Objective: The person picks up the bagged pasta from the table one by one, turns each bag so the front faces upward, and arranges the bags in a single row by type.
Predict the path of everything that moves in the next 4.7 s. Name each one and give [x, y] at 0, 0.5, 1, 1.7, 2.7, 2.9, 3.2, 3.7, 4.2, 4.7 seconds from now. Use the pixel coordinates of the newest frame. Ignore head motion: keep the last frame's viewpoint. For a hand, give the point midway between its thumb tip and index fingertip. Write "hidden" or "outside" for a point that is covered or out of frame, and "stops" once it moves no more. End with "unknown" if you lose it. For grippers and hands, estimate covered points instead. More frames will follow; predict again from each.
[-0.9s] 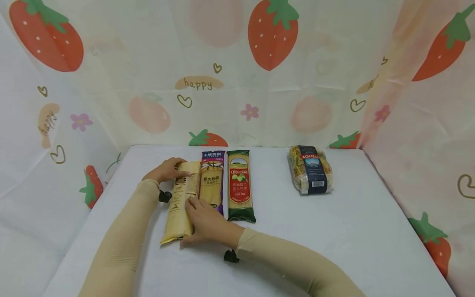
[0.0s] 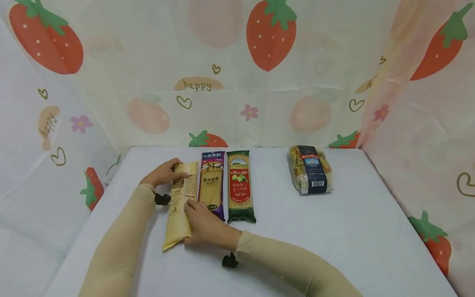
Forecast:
yellow spaghetti bag: [180, 204] [180, 202] [188, 197] [199, 189] [203, 187] stops
left hand: [188, 170] [186, 164] [192, 157] [192, 161] [193, 156] [193, 156] [193, 155] [192, 155] [190, 153] [187, 153]
right hand: [185, 217] [185, 215] [193, 211] [205, 201] [209, 195] [207, 198] [208, 200] [213, 198] stops

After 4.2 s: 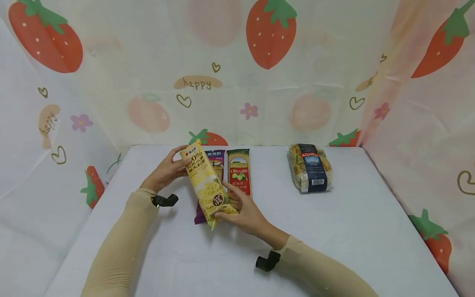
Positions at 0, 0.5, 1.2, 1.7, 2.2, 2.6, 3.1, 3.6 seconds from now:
yellow spaghetti bag: [207, 184] [204, 184] [193, 186] [185, 184] [181, 184] [179, 185] stops
left hand: [190, 152] [188, 151] [189, 151] [188, 153] [182, 155] stops
right hand: [218, 193] [216, 195] [201, 201] [192, 197] [188, 197] stops

